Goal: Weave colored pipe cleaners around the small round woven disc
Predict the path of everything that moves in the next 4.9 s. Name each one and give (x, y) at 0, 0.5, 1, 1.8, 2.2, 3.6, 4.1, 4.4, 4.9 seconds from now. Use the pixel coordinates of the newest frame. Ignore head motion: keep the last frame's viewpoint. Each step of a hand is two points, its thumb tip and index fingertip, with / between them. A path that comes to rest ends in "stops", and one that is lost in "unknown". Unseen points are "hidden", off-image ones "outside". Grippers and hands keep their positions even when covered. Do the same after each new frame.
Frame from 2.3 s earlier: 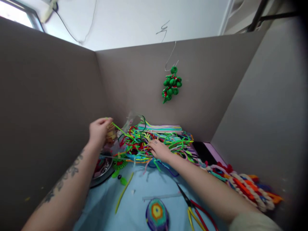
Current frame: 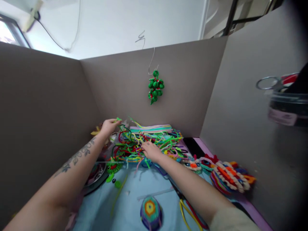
lime green pipe cleaner: hidden (84, 109) (106, 141) (129, 150) (132, 159) (103, 149) (121, 158) stops
bright green pipe cleaner: (118, 120) (39, 99) (68, 127) (112, 149) (108, 153) (95, 159) (151, 161) (154, 160) (147, 165)
blue pipe cleaner: hidden (82, 128) (91, 157) (132, 186) (129, 177) hidden hidden hidden hidden
left hand: (120, 123)/(120, 124) (49, 99)/(58, 98) (81, 124)/(85, 127) (117, 147)/(120, 150) (114, 148)/(114, 150) (96, 150)/(96, 148) (147, 160)/(146, 168) (149, 161)/(150, 169) (142, 154)/(147, 155)
right hand: (143, 151)/(141, 149) (144, 151)/(141, 149) (146, 152)/(140, 146) (128, 169)/(130, 163) (144, 155)/(147, 160) (167, 147)/(167, 136) (152, 157)/(149, 151) (150, 158)/(149, 161) (156, 152)/(156, 154)

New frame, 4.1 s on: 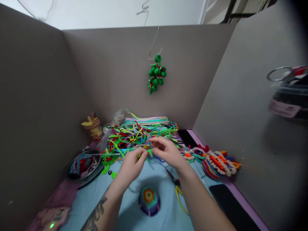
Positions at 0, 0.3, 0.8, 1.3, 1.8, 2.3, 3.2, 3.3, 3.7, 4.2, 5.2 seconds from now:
lime green pipe cleaner: (119, 150) (122, 152) (120, 151) (117, 148) (107, 143) (111, 138) (122, 141) (130, 144) (139, 148) (144, 148) (142, 150)
bright green pipe cleaner: (148, 152) (152, 151) (145, 156) (150, 158) (154, 158) (154, 158) hidden hidden hidden hidden hidden
red pipe cleaner: hidden hidden hidden hidden hidden (131, 117) (161, 160) (174, 169) (169, 188) (170, 183) (171, 187)
left hand: (147, 152)/(146, 159) (149, 153)/(150, 160) (142, 146)/(147, 146) (112, 135)/(116, 139) (102, 135)/(101, 129) (110, 137)/(112, 140) (125, 143)/(125, 139) (133, 146)/(132, 142) (143, 150)/(144, 150) (144, 151)/(143, 151) (142, 150)/(143, 146)
right hand: (152, 148)/(148, 142) (151, 150)/(150, 152) (157, 143)/(156, 145) (172, 132)/(172, 134) (147, 128)/(145, 128) (128, 106)/(127, 108) (131, 144)/(122, 142) (138, 145)/(132, 141) (146, 147)/(142, 146) (146, 149)/(144, 147) (148, 148)/(145, 150)

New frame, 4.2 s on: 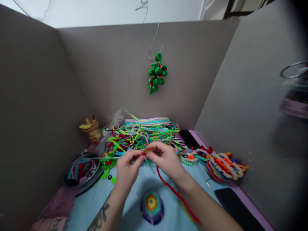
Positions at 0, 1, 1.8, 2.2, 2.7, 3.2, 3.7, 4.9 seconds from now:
red pipe cleaner: (174, 191) (176, 195) (174, 187) (144, 153) (198, 178) (193, 165) (196, 172) (183, 161)
left hand: (145, 156)/(145, 156) (144, 154)/(144, 150) (139, 153)/(141, 156) (139, 155)/(140, 161) (141, 156)/(145, 152) (145, 157)/(142, 165) (143, 157)/(146, 153) (143, 156)/(144, 155)
right hand: (147, 154)/(145, 151) (149, 152)/(147, 154) (143, 155)/(144, 156) (145, 159)/(144, 163) (149, 153)/(147, 156) (150, 156)/(145, 159) (150, 154)/(149, 159) (145, 153)/(146, 159)

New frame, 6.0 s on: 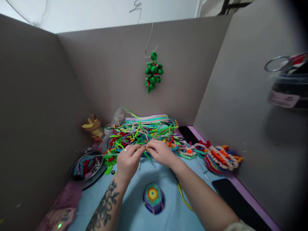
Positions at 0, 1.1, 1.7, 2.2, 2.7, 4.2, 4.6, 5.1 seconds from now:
round multicolored woven disc: (154, 198) (154, 198) (154, 198) (154, 198) (154, 198) (146, 184) stops
lime green pipe cleaner: (145, 150) (140, 146) (148, 145) (157, 213) outside (214, 224) outside outside
red pipe cleaner: (192, 147) (189, 145) (218, 138) (214, 192) stops
left hand: (141, 151)/(145, 149) (140, 148)/(139, 149) (115, 152)/(116, 153) (152, 217)/(151, 205) (152, 207)/(146, 191) (151, 211)/(141, 185) (150, 208)/(139, 187) (152, 208)/(140, 188)
right hand: (148, 148)/(146, 151) (150, 143)/(147, 144) (185, 139)/(179, 140) (158, 215)/(147, 208) (170, 197)/(167, 200) (161, 194)/(158, 198) (157, 202)/(157, 205) (157, 201)/(155, 204)

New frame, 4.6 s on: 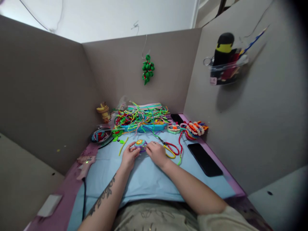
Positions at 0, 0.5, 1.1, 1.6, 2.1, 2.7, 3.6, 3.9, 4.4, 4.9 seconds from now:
lime green pipe cleaner: (180, 162) (180, 161) (178, 161) (176, 161) (175, 162) (178, 161) (178, 161) (178, 160) (161, 167) (162, 168)
left hand: (141, 148)/(136, 143) (143, 149)/(136, 142) (143, 148)/(135, 141) (142, 147)/(136, 141) (143, 147)/(137, 143) (141, 149)/(139, 146) (142, 151)/(143, 150) stops
right hand: (146, 147)/(146, 150) (147, 149)/(146, 151) (148, 148)/(146, 150) (145, 148)/(144, 150) (144, 148)/(142, 149) (145, 149)/(143, 150) (146, 149)/(143, 150) (145, 150)/(143, 153) (143, 152)/(144, 156) (142, 154)/(142, 153)

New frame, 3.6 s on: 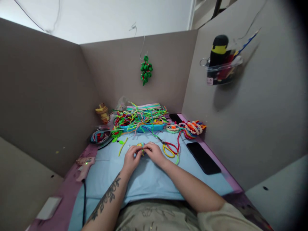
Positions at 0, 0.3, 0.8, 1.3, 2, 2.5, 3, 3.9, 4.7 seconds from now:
lime green pipe cleaner: (177, 160) (177, 159) (161, 166) (161, 167) (162, 167) (177, 160) (163, 168) (162, 166) (179, 158)
left hand: (142, 151)/(143, 150) (143, 152)/(142, 152) (143, 152)/(142, 152) (141, 153)/(142, 151) (142, 153)/(143, 151) (143, 153)/(144, 154) (144, 154)/(145, 155) (141, 151)/(142, 151) (143, 156)/(144, 156)
right hand: (145, 149)/(142, 150) (144, 150)/(142, 153) (143, 152)/(143, 155) (142, 154)/(141, 153) (145, 153)/(142, 153) (145, 152)/(144, 153) (145, 151)/(144, 152) (144, 152)/(143, 154) (147, 155)/(145, 155)

